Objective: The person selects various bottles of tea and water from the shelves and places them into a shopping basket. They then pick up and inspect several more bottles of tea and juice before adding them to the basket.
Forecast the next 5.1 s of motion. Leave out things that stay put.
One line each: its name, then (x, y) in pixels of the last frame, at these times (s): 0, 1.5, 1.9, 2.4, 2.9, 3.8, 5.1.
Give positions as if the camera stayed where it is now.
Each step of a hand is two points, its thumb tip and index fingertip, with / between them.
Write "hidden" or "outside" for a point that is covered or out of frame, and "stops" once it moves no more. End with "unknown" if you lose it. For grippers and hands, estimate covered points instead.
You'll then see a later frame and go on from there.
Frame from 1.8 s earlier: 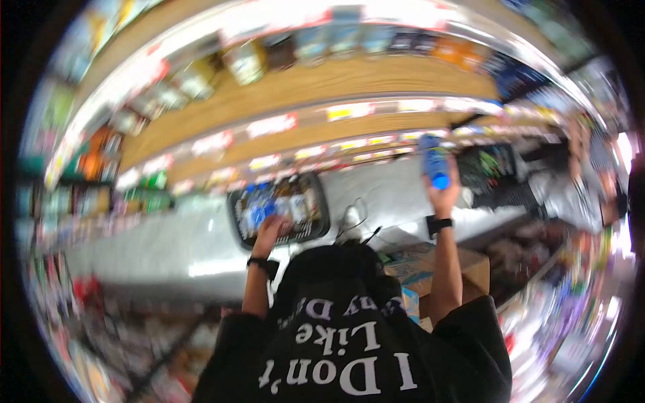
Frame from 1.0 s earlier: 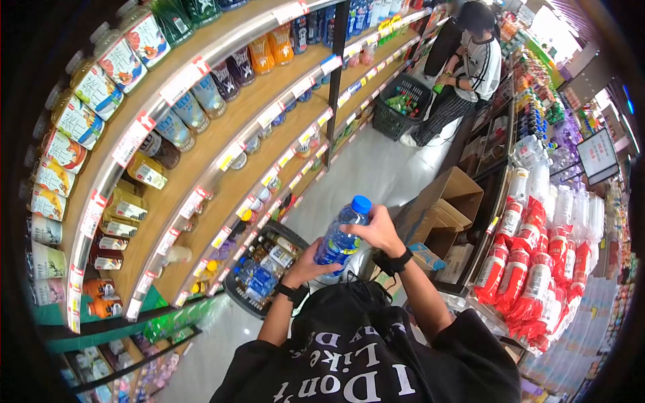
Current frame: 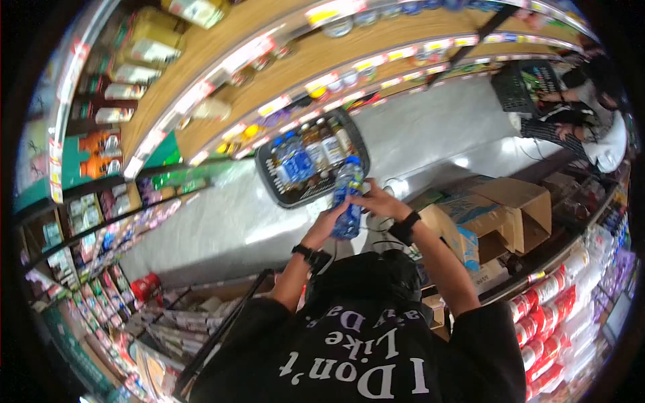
blue sports drink bottle: (348, 198) (340, 139) stops
left hand: (346, 201)/(352, 217) (349, 147)/(345, 147) (330, 174)/(329, 177) (296, 190)/(302, 192) (309, 201)/(313, 204) (325, 213)/(329, 215) (327, 220)/(330, 219)
right hand: (350, 198)/(365, 181) (352, 157)/(355, 148) (408, 203)/(409, 201) (448, 236)/(446, 235) (462, 236)/(458, 235) (462, 248)/(458, 246) (461, 244)/(457, 243)

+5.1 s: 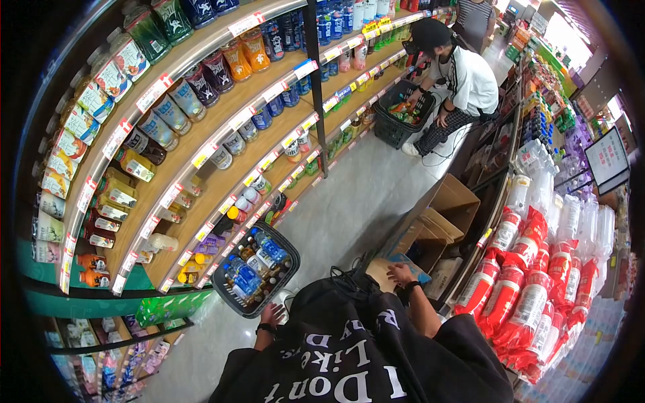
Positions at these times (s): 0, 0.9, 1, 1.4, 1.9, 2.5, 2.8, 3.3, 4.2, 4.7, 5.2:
small pinkish bottle with black cap: hidden hidden hidden hidden hidden hidden hidden hidden (206, 242) (226, 228) (229, 232)
left hand: (273, 303)/(277, 303) (271, 301)/(276, 303) (271, 301)/(276, 304) (272, 301)/(276, 303) (256, 290)/(263, 289) (167, 276)/(172, 270) (141, 290)/(145, 283) (159, 285)/(163, 280) (259, 289)/(263, 286) (258, 292)/(262, 291) (258, 287)/(262, 286)
right hand: (389, 266)/(388, 269) (387, 269)/(387, 272) (388, 269)/(388, 272) (389, 270)/(389, 272) (383, 254)/(381, 255) (266, 210)/(265, 204) (200, 233)/(198, 225) (237, 235)/(236, 228) (218, 260)/(219, 257) (226, 237)/(223, 221) (229, 238)/(222, 227)

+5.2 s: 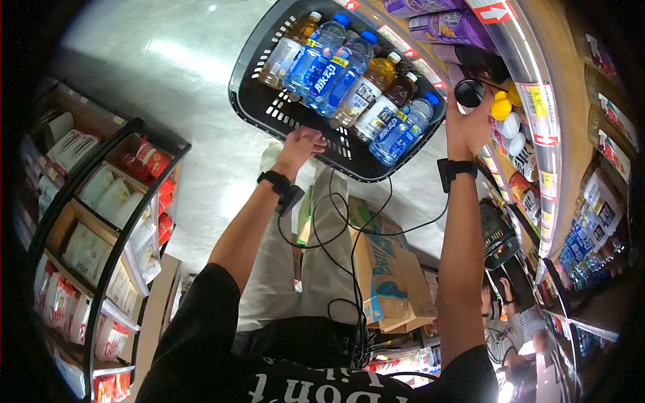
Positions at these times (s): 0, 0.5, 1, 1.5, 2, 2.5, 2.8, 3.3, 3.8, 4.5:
small pinkish bottle with black cap: (465, 90) (387, 149) (342, 161) (344, 138) (340, 134) (337, 134) (343, 141) stops
left hand: (318, 132)/(321, 135) (336, 127)/(355, 140) (332, 138)/(338, 152) (314, 138)/(318, 142) (314, 137)/(318, 142) (308, 140)/(314, 142) (314, 152)/(317, 154) (316, 172)/(325, 172) (384, 179)/(387, 181) (312, 138)/(324, 141)
right hand: (453, 89)/(486, 84) (407, 145)/(403, 155) (352, 155)/(347, 169) (335, 138)/(352, 157) (324, 128)/(354, 141) (326, 129)/(354, 140) (332, 147)/(350, 147) (365, 202)/(369, 197) (516, 174)/(518, 163) (450, 31)/(463, 41)

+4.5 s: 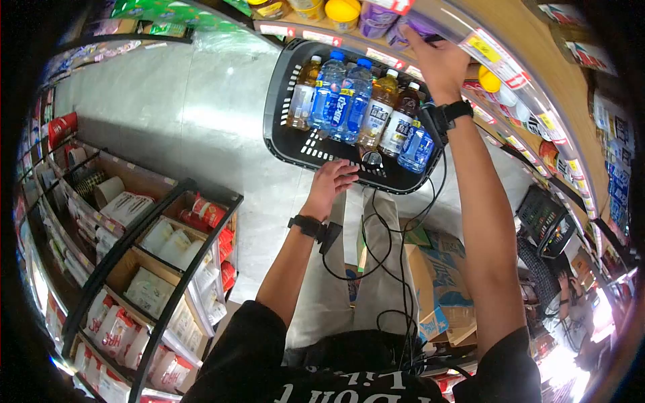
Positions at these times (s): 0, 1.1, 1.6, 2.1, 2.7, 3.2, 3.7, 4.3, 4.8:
small purple bottle: (409, 30) (379, 181) (378, 168) (368, 169) (369, 165) (374, 169) (369, 163) (346, 150) (351, 152)
left hand: (337, 160)/(350, 162) (364, 167)/(368, 169) (376, 167)/(375, 165) (374, 167)/(375, 161) (370, 169)/(379, 156) (382, 175)/(379, 159) (375, 176)/(364, 153) (356, 160)/(342, 141) (360, 160)/(348, 142)
right hand: (405, 32)/(423, 35) (371, 190)/(393, 173) (373, 178)/(391, 161) (368, 187)/(381, 169) (393, 225)/(401, 212) (393, 213)/(399, 200) (389, 200)/(397, 188) (392, 196)/(400, 186) (395, 194)/(400, 187)

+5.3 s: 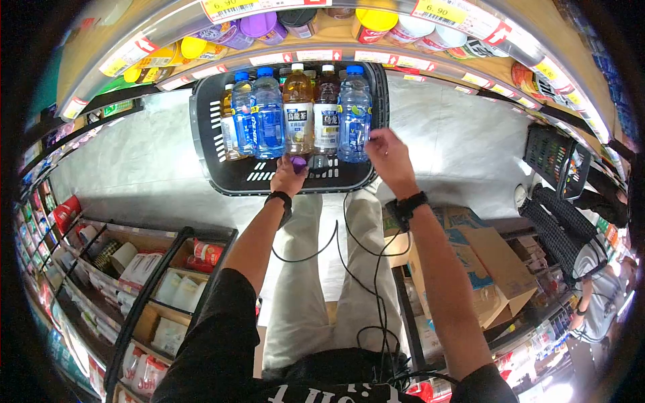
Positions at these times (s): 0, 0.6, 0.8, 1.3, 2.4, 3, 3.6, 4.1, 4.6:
small bottle with white cap: (412, 27) (411, 25) (409, 30) (433, 76) (278, 174) (267, 164) (276, 170) stops
left hand: (306, 168)/(286, 153) (306, 168)/(287, 154) (306, 169)/(287, 153) (305, 168)/(288, 155) (258, 173)/(261, 168) (257, 164)/(261, 151) (271, 165)/(270, 156) (272, 188)/(270, 177) (282, 269)/(283, 272)
right hand: (368, 146)/(374, 134) (399, 38)/(419, 15) (395, 41)/(422, 20) (397, 75)/(449, 59) (264, 186)/(283, 175) (251, 176)/(259, 161) (261, 180)/(265, 163) (380, 245)/(382, 244) (449, 313)/(442, 310)

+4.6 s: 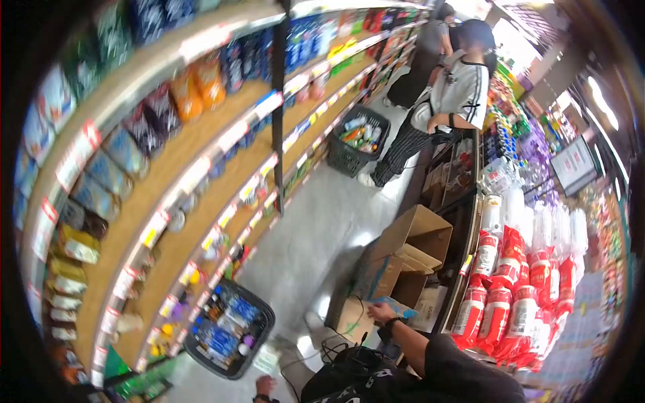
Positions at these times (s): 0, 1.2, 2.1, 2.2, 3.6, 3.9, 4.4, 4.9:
left hand: (269, 377)/(273, 378) (233, 353)/(240, 354) (285, 308)/(285, 310) (278, 325)/(278, 333) (269, 343)/(273, 344) (287, 295)/(287, 295) (293, 291)/(292, 292) (273, 303)/(275, 304)
right hand: (368, 307)/(368, 310) (382, 298)/(380, 299) (369, 278)/(367, 281) (373, 281)/(370, 283) (365, 268)/(364, 269) (374, 253)/(373, 254) (385, 259)/(383, 261) (384, 269)/(382, 272)

